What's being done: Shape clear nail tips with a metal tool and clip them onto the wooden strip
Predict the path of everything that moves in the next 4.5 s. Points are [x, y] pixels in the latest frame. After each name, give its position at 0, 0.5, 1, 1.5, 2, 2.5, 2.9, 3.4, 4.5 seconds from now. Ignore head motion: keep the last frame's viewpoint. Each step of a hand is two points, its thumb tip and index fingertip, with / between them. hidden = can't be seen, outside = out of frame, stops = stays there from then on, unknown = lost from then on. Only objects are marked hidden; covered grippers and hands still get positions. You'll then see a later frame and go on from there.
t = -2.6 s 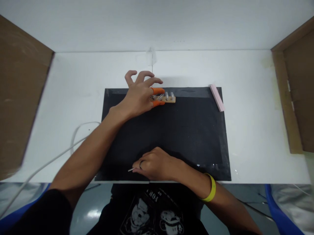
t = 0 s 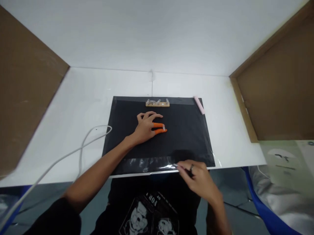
thin metal nail tool: [176, 165] hidden hidden hidden [163, 107] [158, 118] [160, 118] [161, 121] hidden
clear nail tip on stand: [164, 127] [163, 126] [164, 125] [164, 124] [156, 106] [151, 104] [156, 103] [160, 106] [161, 110]
left hand: [163, 130]/[164, 127] [163, 128]/[163, 126] [164, 128]/[164, 121] [165, 124]/[164, 120] [157, 108]/[154, 105] [153, 104]/[150, 103] [158, 103]/[154, 100] [161, 106]/[158, 104] [163, 112]/[163, 109]
right hand: [177, 167]/[176, 169] [173, 152]/[175, 143] [171, 153]/[173, 144] [180, 151]/[183, 145] [162, 109]/[161, 113] [159, 119]/[156, 121] [159, 118]/[157, 121] [161, 119]/[158, 123] [164, 123]/[159, 125]

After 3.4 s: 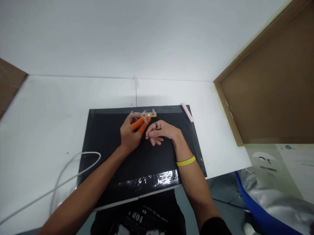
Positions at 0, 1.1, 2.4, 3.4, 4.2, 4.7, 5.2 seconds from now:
thin metal nail tool: [147, 136] hidden hidden [151, 198] hidden hidden hidden
clear nail tip on stand: [145, 120] [147, 124] [147, 124] [143, 145] [155, 218] [158, 216] [159, 207]
left hand: [146, 120]/[143, 119] [149, 127]/[149, 122] [150, 127]/[149, 122] [145, 146]/[141, 148] [155, 218]/[157, 211] [157, 215]/[159, 208] [158, 206]/[161, 201]
right hand: [147, 135]/[144, 138] [150, 140]/[146, 141] [149, 141]/[147, 143] [168, 191]/[159, 184] unknown

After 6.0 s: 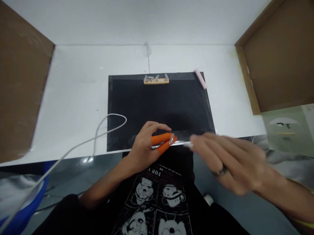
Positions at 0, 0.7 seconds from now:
thin metal nail tool: [187, 144] [171, 177]
right hand: [183, 179]/[175, 165] [190, 185]/[177, 166]

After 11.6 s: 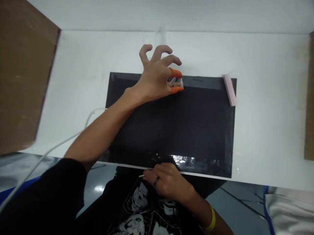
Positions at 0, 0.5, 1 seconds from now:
thin metal nail tool: [141, 176] [140, 184] [150, 191]
clear nail tip on stand: [181, 82] [182, 134] [182, 135]
left hand: [182, 90]/[180, 84] [184, 134]/[184, 130] [182, 137]/[181, 133]
right hand: [144, 178]/[146, 176] [143, 187]/[143, 182] [153, 195]/[152, 192]

